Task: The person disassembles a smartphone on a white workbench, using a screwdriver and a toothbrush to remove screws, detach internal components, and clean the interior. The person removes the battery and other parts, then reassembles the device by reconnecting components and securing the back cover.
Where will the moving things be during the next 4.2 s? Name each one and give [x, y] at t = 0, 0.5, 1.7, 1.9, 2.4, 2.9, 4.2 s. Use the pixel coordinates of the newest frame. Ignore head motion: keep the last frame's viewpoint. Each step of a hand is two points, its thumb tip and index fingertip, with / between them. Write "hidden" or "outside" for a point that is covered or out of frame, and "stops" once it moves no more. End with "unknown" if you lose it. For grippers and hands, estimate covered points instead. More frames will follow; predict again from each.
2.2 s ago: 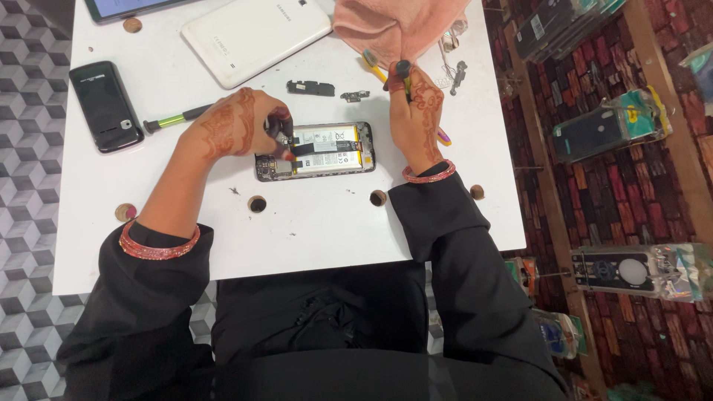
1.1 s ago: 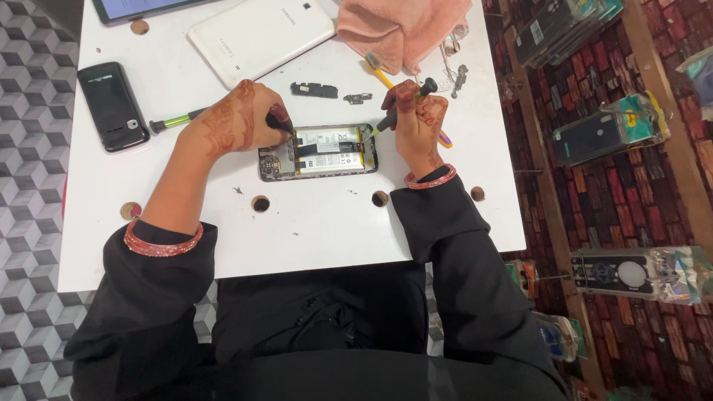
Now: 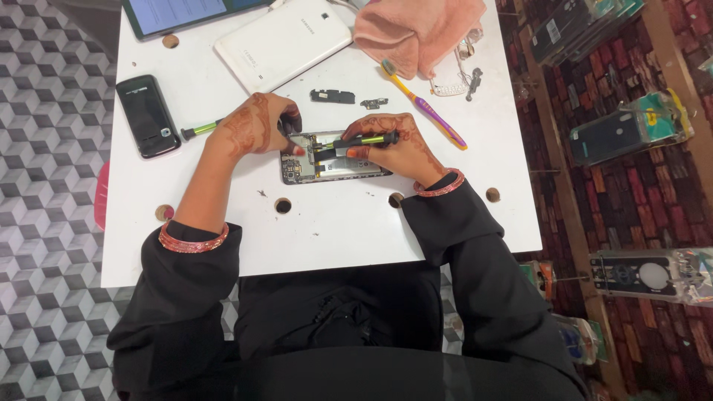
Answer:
left hand: [301, 157]/[290, 125] [298, 188]/[290, 132] stops
right hand: [351, 157]/[346, 141] [349, 162]/[351, 150] [351, 163]/[348, 152] [350, 164]/[348, 152] [353, 164]/[348, 150] [351, 169]/[348, 156] [351, 169]/[345, 160]

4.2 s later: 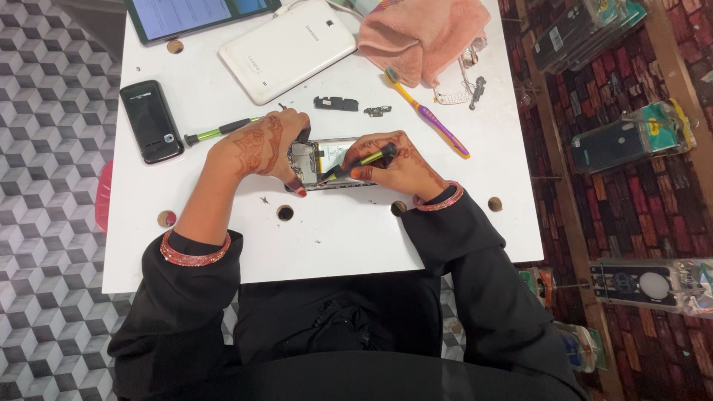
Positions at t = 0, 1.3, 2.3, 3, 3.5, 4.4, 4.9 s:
green and black screwdriver: [359, 164] [352, 151] [346, 168] [348, 167] [348, 158] [387, 124] [352, 141]
phone motherboard: [303, 165] [303, 165] [303, 165] [303, 165] [299, 163] [306, 169] [275, 146]
left hand: [297, 197]/[294, 141] [295, 199]/[299, 142] [273, 184]/[301, 132] [279, 191]/[301, 137] [281, 192]/[301, 136] [317, 160]/[307, 139] [280, 114]/[276, 114]
right hand: [354, 178]/[348, 169] [335, 158]/[340, 156] [324, 175]/[328, 171] [325, 175]/[330, 171] [329, 163]/[337, 164] [375, 115]/[367, 114] [329, 169]/[336, 136]

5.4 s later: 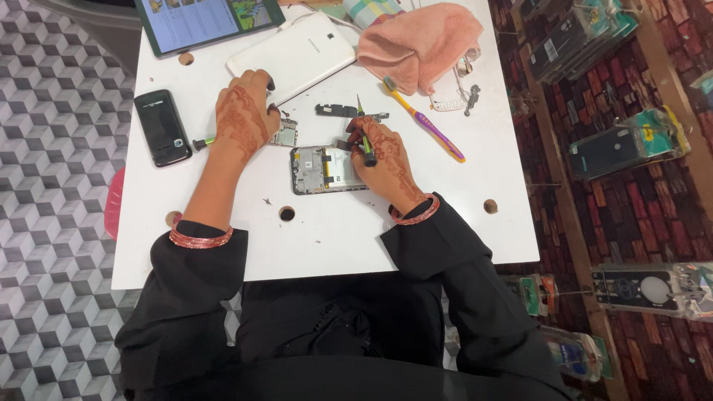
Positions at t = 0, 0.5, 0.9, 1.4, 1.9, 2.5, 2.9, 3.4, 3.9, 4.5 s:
opened smartphone chassis: [343, 168] [342, 169] [350, 169] [358, 170] [358, 170] [356, 170] [351, 166] [339, 161] [340, 162] [341, 166]
green and black screwdriver: [364, 136] [357, 138] [347, 148] [353, 134] [369, 114] [410, 86] [416, 83] [396, 112] stops
phone motherboard: [283, 133] [286, 132] [289, 131] [284, 121] [276, 146] stops
white phone battery with yellow edges: [349, 167] [349, 167] [349, 167] [349, 167] [349, 167] [349, 167] [349, 167] [349, 167] [355, 157] [342, 150]
left hand: [272, 110]/[266, 87] [311, 101]/[299, 101] [289, 152]/[283, 113] [282, 138]/[286, 112] [275, 98]/[268, 97] [345, 193]/[349, 140] [351, 193]/[355, 142] [322, 171]/[337, 128] [294, 142]/[307, 134] [319, 129]/[307, 101]
right hand: [357, 151]/[351, 130] [331, 162]/[339, 132] [327, 198]/[330, 149] [332, 198]/[338, 148] [354, 141]/[350, 126] [405, 114]/[397, 98] [418, 108]/[408, 93] [394, 123]/[392, 116] [380, 122]/[388, 117] [359, 144]/[371, 138]

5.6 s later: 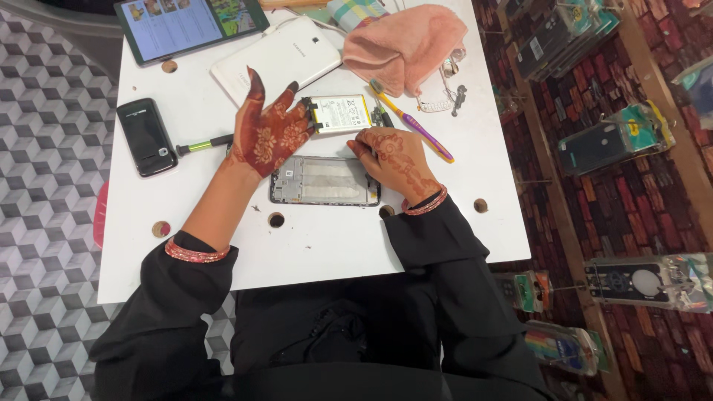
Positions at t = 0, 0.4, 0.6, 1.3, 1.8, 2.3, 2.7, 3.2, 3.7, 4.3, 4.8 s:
yellow and purple toothbrush: [411, 121] [411, 121] [410, 120] [404, 93] [343, 135] [337, 144] [329, 159] [332, 168] [347, 161] [339, 167] [356, 140]
left hand: [244, 68]/[307, 81] [272, 93]/[291, 75] [324, 190]/[344, 145] [322, 202]/[336, 165] [282, 150]/[278, 138] [273, 144]/[278, 139] [281, 154]/[282, 137] [279, 151]/[286, 139] [290, 162]/[298, 143] [275, 153]/[295, 143] [278, 153]/[295, 146]
right hand: [352, 145]/[359, 148] [387, 115]/[386, 112] [401, 124]/[397, 110] [406, 107]/[410, 85] [352, 140]/[338, 130] [336, 153]/[323, 143] [336, 163]/[322, 156] [341, 175]/[327, 167] [351, 166]/[341, 159] [345, 171]/[336, 164] [357, 144]/[352, 136]

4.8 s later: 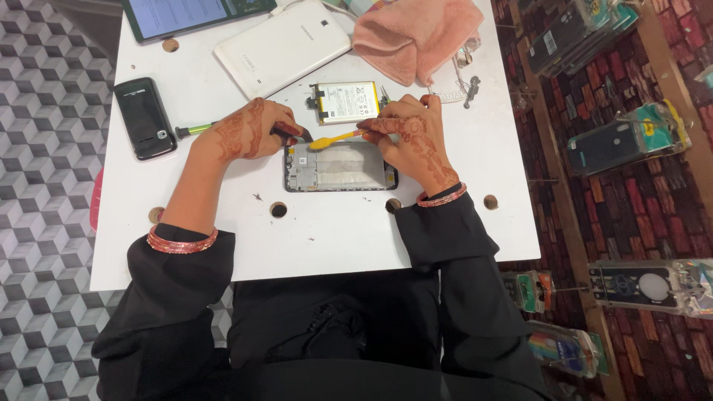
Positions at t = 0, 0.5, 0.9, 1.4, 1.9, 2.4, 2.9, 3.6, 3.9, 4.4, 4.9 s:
yellow and purple toothbrush: [368, 130] [367, 135] [366, 136] [356, 132] [344, 151] [348, 154] [380, 127] [367, 153] [394, 147] [371, 126] [432, 115]
left hand: [284, 141]/[301, 134] [280, 140]/[299, 128] [287, 141]/[297, 131] [291, 138]/[296, 126] [287, 137]/[291, 124] [288, 137]/[298, 124] [298, 136]/[309, 126] stops
right hand: [366, 134]/[362, 126] [362, 141]/[358, 130] [366, 143]/[357, 131] [354, 139]/[352, 130] [345, 159]/[341, 149] [349, 164]/[342, 153] [373, 134]/[373, 121] [362, 163]/[358, 155] [389, 152]/[390, 143] [365, 133]/[360, 122] [429, 115]/[422, 117]

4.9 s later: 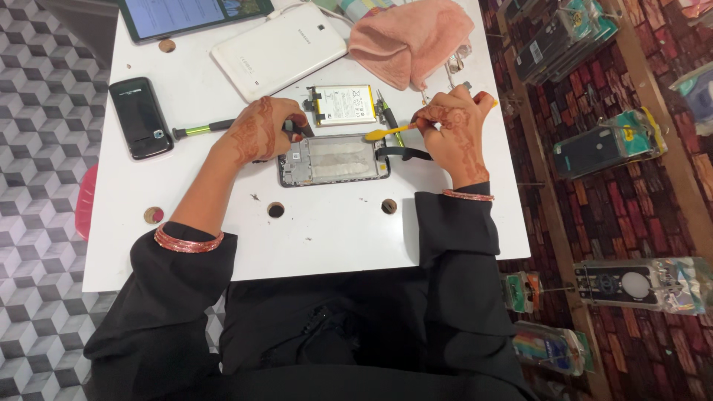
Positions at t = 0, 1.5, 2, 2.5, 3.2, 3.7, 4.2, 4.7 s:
yellow and purple toothbrush: [426, 121] [414, 146] [449, 82] [439, 104] [431, 136] [437, 123] [442, 123] [439, 133]
left hand: [292, 139]/[299, 127] [298, 140]/[299, 128] [318, 147]/[331, 124] [368, 195]/[379, 147] [360, 188]/[351, 165] [354, 188]/[351, 163] [354, 169]/[355, 135] [341, 134]/[323, 77]
right hand: [423, 121]/[416, 124] [403, 143]/[403, 141] [451, 84]/[450, 82] [423, 99]/[421, 92] [393, 135]/[410, 142] [397, 104]/[418, 116] [418, 97]/[434, 102] [391, 130]/[380, 116]

